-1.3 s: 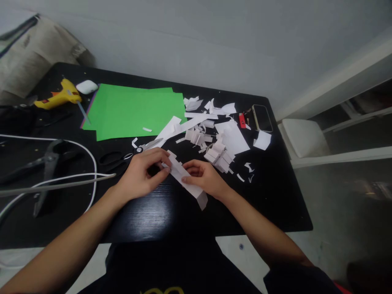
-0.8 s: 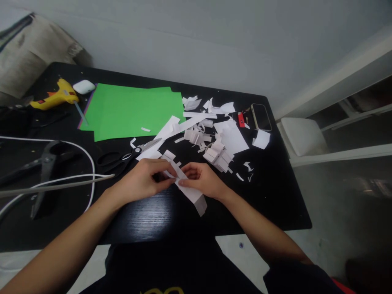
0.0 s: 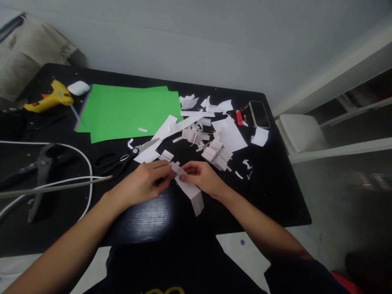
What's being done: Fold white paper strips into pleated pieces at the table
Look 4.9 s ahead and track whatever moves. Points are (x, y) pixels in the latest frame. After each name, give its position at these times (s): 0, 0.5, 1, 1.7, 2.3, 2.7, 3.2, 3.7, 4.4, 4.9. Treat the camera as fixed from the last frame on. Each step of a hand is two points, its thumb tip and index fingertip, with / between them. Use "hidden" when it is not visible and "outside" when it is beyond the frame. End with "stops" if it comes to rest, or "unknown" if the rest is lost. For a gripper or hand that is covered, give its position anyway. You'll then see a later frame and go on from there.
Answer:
creased white paper strip: (186, 184) (186, 186) (185, 186) (181, 179) (183, 183) (181, 184) (174, 174) (176, 168) (177, 171) (174, 168)
left hand: (169, 176)/(174, 181) (168, 176)/(175, 181) (167, 177)/(173, 181) (166, 168)/(172, 158) (175, 179)/(178, 178) (175, 172)/(176, 171) (172, 173)/(178, 171) (173, 168)/(178, 163) (175, 170)/(179, 168) (173, 168)/(174, 164)
right hand: (176, 179)/(178, 173) (177, 177)/(178, 172) (175, 180)/(179, 172) (177, 184)/(181, 166) (180, 176)/(184, 170) (179, 173)/(177, 166) (183, 170)/(182, 166) (180, 171)/(182, 158) (180, 172)/(180, 164) (179, 172)/(181, 164)

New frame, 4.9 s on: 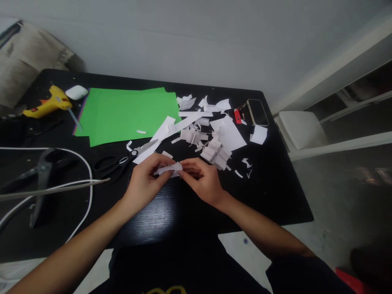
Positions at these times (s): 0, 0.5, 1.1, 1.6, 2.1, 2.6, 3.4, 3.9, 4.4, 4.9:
left hand: (172, 169)/(173, 165) (175, 169)/(175, 166) (176, 170)/(177, 167) (174, 172)/(176, 169) (175, 171)/(176, 167) (175, 170)/(175, 167) (178, 175)/(180, 170) (177, 171)/(177, 169) (176, 170)/(174, 169) (176, 173)/(173, 168)

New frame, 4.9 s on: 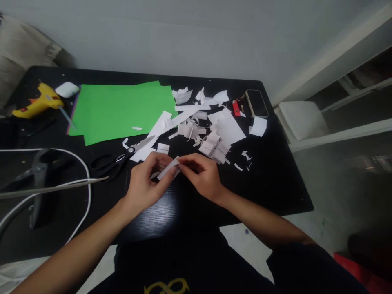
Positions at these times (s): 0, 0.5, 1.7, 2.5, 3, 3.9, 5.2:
creased white paper strip: (170, 168) (172, 169) (176, 170) (178, 172) (177, 174) (178, 174) (175, 172)
left hand: (174, 169)/(171, 164) (173, 166)/(172, 164) (174, 165)/(174, 173) (181, 165)/(180, 172) (181, 165)/(177, 178) (182, 167)/(174, 171) (173, 167)/(175, 165)

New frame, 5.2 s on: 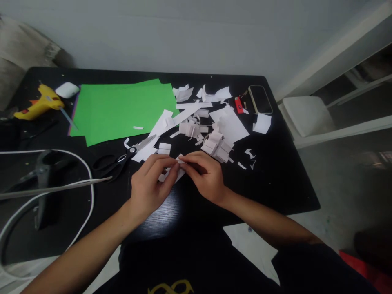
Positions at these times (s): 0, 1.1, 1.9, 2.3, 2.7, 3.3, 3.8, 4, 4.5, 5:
creased white paper strip: (177, 171) (179, 176) (177, 177) (178, 177) (181, 175) (181, 176) (181, 178) (182, 178) (182, 175) (178, 176)
left hand: (175, 167)/(177, 165) (176, 167)/(177, 166) (176, 167)/(176, 164) (175, 168)/(175, 163) (179, 177)/(176, 165) (175, 169)/(177, 162) (177, 168)/(177, 169) (175, 170)/(177, 164) (175, 178)/(175, 162) (173, 171)/(171, 166)
right hand: (183, 164)/(178, 159) (184, 165)/(179, 163) (183, 165)/(176, 164) (180, 164)/(179, 162) (181, 163)/(182, 159) (181, 163)/(184, 161) (181, 165)/(182, 162) (181, 165)/(182, 160) (183, 163)/(179, 156) (184, 168)/(180, 167)

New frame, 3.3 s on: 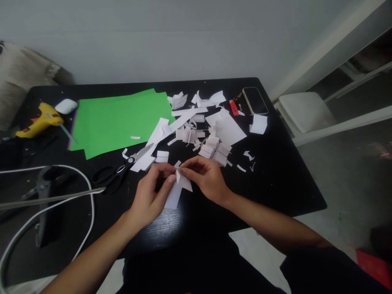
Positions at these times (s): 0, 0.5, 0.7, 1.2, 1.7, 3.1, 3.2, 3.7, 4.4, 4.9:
left hand: (173, 177)/(174, 170) (175, 176)/(175, 176) (174, 178)/(175, 172) (174, 186)/(172, 170) (171, 179)/(169, 174) (177, 176)/(178, 178) (177, 176)/(177, 178) (177, 175)/(176, 178) (178, 177)/(176, 176) (180, 185)/(177, 176)
right hand: (179, 171)/(182, 168) (178, 173)/(180, 169) (179, 172)/(180, 168) (180, 170)/(176, 164) (182, 176)/(177, 175) (180, 174)/(180, 171) (180, 174)/(179, 172) (178, 177)/(176, 175) (177, 179)/(175, 175) (176, 177)/(179, 173)

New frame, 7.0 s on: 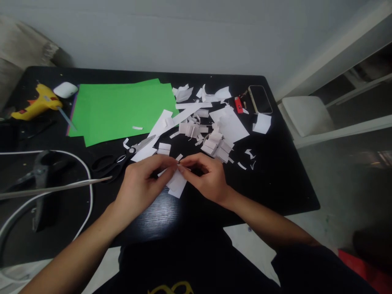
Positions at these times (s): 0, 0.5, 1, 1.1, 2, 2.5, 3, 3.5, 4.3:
creased white paper strip: (176, 181) (178, 178) (170, 178) (169, 177) (174, 178) (177, 173) (177, 174) (177, 168) (177, 124)
left hand: (175, 168)/(177, 165) (172, 164)/(172, 169) (159, 161)/(163, 164) (160, 161)/(164, 165) (161, 162)/(157, 174) (164, 157)/(164, 167) (163, 161)/(162, 170) (161, 154)/(158, 164) (160, 123)/(154, 132)
right hand: (180, 168)/(180, 164) (179, 167)/(178, 158) (168, 163)/(166, 158) (169, 163)/(169, 160) (174, 162)/(172, 165) (175, 162)/(167, 163) (177, 162)/(169, 164) (175, 149)/(174, 138) (190, 132)/(175, 111)

